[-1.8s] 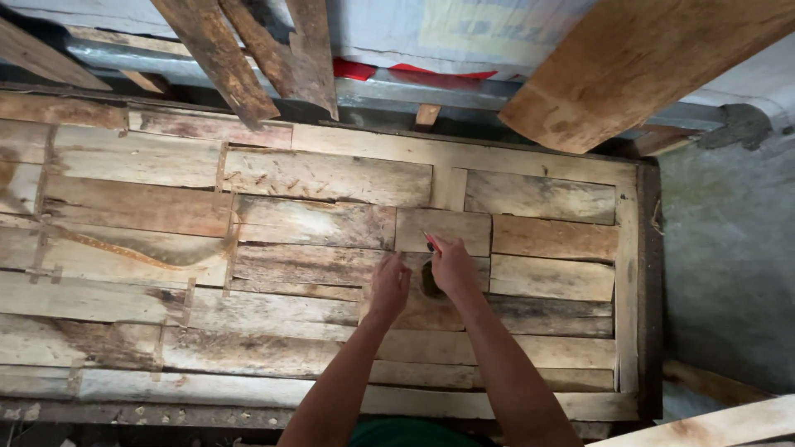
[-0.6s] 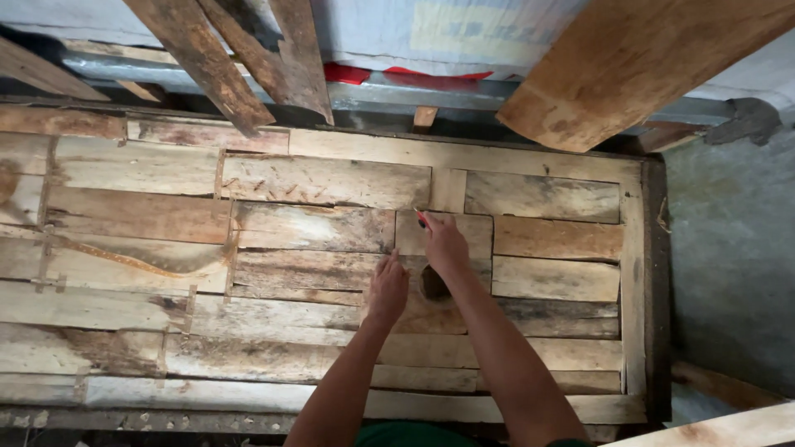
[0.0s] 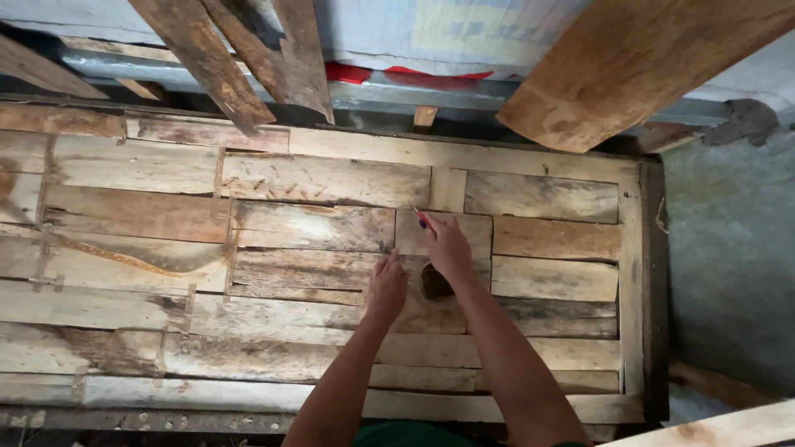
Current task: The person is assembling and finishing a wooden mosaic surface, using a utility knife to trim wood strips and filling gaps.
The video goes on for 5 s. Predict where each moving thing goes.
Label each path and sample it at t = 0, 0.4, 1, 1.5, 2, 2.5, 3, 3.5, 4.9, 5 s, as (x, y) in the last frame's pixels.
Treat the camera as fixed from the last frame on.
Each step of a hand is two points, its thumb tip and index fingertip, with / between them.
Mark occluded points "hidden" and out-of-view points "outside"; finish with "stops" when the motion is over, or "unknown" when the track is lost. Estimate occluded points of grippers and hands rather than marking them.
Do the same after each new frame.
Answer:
red utility knife: (422, 220) (435, 249) (422, 262) (423, 262) (484, 273) (490, 316) (488, 331) (484, 332) (485, 326) (484, 325)
left hand: (406, 274)/(401, 270) (407, 280)/(404, 277) (407, 282)/(404, 277) (405, 278)/(400, 268) (405, 301)/(401, 302) (407, 330)/(401, 317) (396, 333)/(391, 329) stops
right hand: (429, 230)/(427, 213) (440, 250)/(439, 234) (426, 262)/(419, 246) (427, 258)/(427, 251) (483, 264)/(487, 255) (489, 305)/(497, 298) (483, 311)/(492, 306) (482, 311)/(491, 304) (481, 307)/(489, 299) (480, 305)/(487, 299)

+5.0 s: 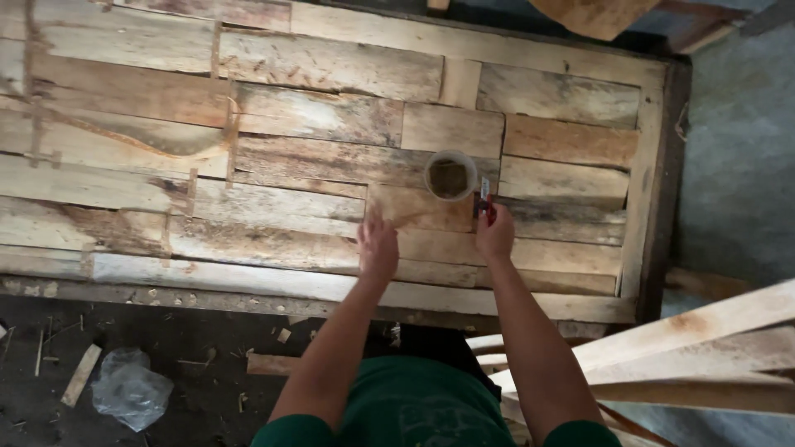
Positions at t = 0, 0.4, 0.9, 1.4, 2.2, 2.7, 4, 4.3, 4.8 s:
red utility knife: (487, 206) (483, 203) (504, 200) stops
short piece of brown paper tape: (402, 220) (413, 219) (431, 218) (451, 222) (448, 181) (445, 182) (431, 172) (441, 172) (441, 179)
left hand: (395, 233)/(388, 228) (399, 232)/(392, 227) (420, 214)/(413, 215) (442, 228)/(438, 227) (437, 182)/(437, 183) (434, 190)/(432, 183) (427, 162)/(424, 165) (438, 163)/(434, 161) (429, 171)/(426, 171)
right hand: (481, 210)/(489, 205) (482, 212)/(492, 202) (462, 215)/(465, 204) (462, 217)/(461, 210) (458, 178)/(458, 169) (445, 176)/(460, 167) (458, 183)/(462, 166) (444, 175)/(454, 165) (455, 177)/(455, 177)

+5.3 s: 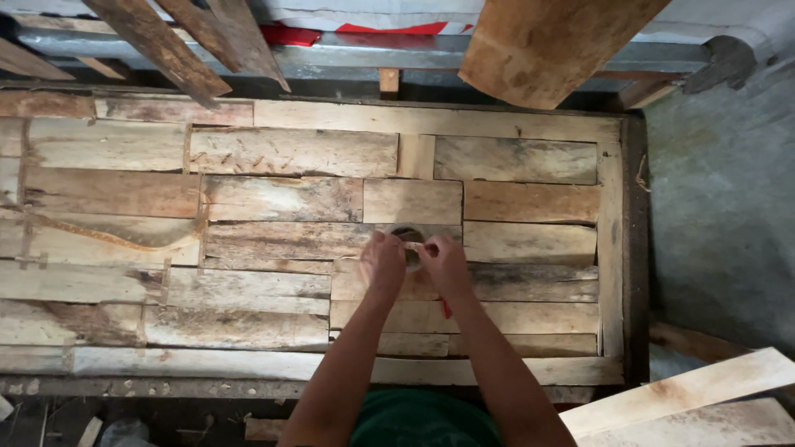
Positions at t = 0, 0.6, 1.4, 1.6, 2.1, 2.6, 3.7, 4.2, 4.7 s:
short piece of brown paper tape: (415, 246) (410, 250) (415, 244) (413, 246) (394, 263) (395, 257) (421, 147) stops
left hand: (400, 243)/(397, 246) (400, 253)/(394, 247) (411, 255)/(399, 247) (408, 260)/(397, 252) (386, 264)/(380, 265) (380, 259)/(372, 257) (401, 160)/(398, 153) (401, 158)/(397, 152) (402, 160)/(398, 145)
right hand: (417, 249)/(429, 251) (410, 244)/(434, 227) (408, 243)/(428, 241) (410, 239)/(432, 242) (426, 234)/(436, 235) (399, 260)/(410, 253) (435, 149)/(437, 146) stops

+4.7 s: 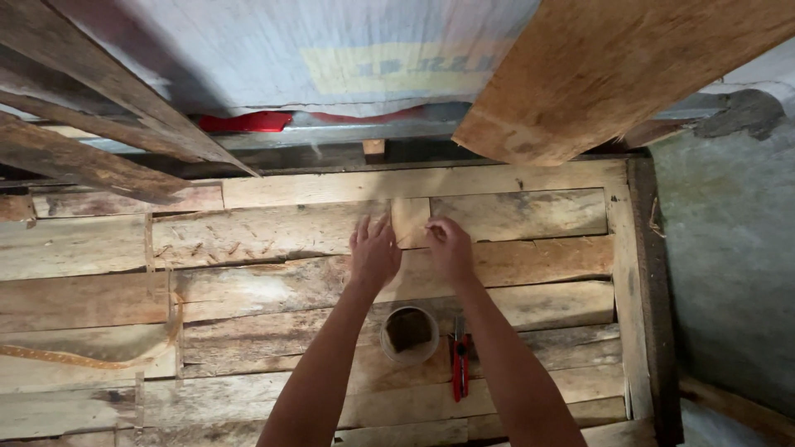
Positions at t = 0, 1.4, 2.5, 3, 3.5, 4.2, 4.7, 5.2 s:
short piece of brown paper tape: (414, 232) (416, 200) (414, 200) (408, 204) (406, 202) stops
left hand: (395, 246)/(389, 229) (395, 197)/(386, 200) (393, 196)/(382, 199) (390, 202)/(370, 199) (386, 201)/(374, 198) (385, 199)/(372, 197) (399, 224)/(397, 202) (409, 230)/(393, 193)
right hand: (427, 228)/(430, 223) (433, 197)/(441, 194) (431, 197)/(445, 199) (423, 199)/(436, 200) (420, 199)/(434, 197) (419, 196)/(431, 195) (421, 194)/(432, 192) (412, 195)/(433, 193)

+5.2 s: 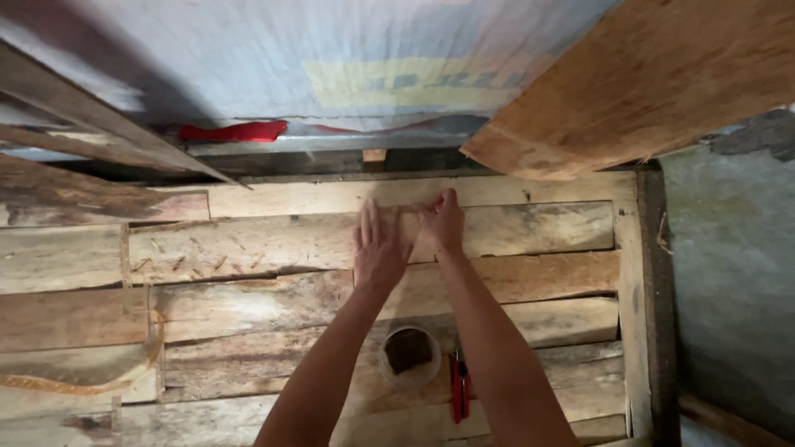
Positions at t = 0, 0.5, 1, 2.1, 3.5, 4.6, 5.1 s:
long strip of brown paper tape: (60, 386) (60, 386) (60, 386) (60, 386) (60, 386) (52, 422) outside
left hand: (411, 243)/(396, 205) (403, 248)/(380, 208) (407, 249)/(383, 211) (390, 237)/(379, 204) (307, 386)/(308, 374) (299, 394)/(307, 382) (367, 418)/(364, 412)
right hand: (415, 205)/(437, 204) (415, 204)/(434, 203) (393, 210)/(434, 197) (433, 200)/(447, 195) (386, 377)/(382, 363) (413, 386)/(422, 371) (433, 368)/(438, 354)

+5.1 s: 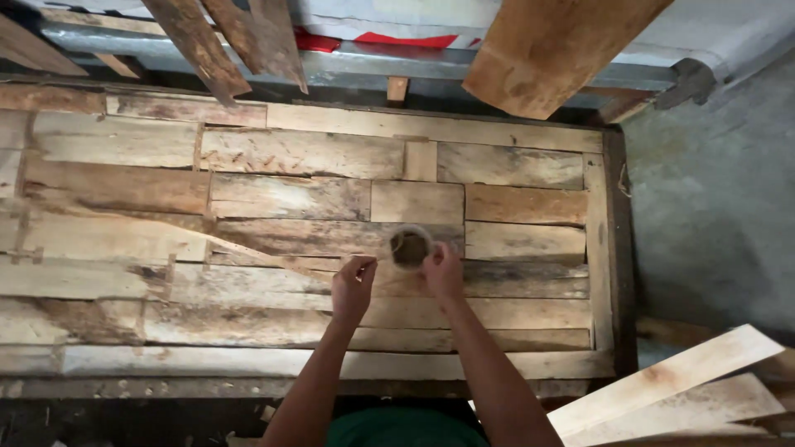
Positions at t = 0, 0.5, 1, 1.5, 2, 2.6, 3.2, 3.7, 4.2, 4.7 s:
long strip of brown paper tape: (211, 238) (212, 237) (214, 257) (205, 247) (201, 251) (202, 250) (197, 251) (186, 252) (184, 249) (188, 258)
left hand: (374, 263)/(372, 261) (401, 282)/(402, 277) (390, 279)/(386, 284) (396, 261)/(387, 266) (390, 268)/(388, 272) (380, 269)/(374, 273) (331, 267)/(328, 272) (343, 270)/(340, 269) (340, 274)/(341, 274) (314, 260)/(296, 232)
right hand: (429, 251)/(434, 243) (408, 266)/(404, 265) (431, 256)/(425, 251) (405, 259)/(426, 258) (398, 263)/(425, 253) (413, 265)/(430, 254) (412, 248)/(429, 255) (366, 253)/(372, 246) (347, 268)/(353, 266) (370, 244)/(369, 244)

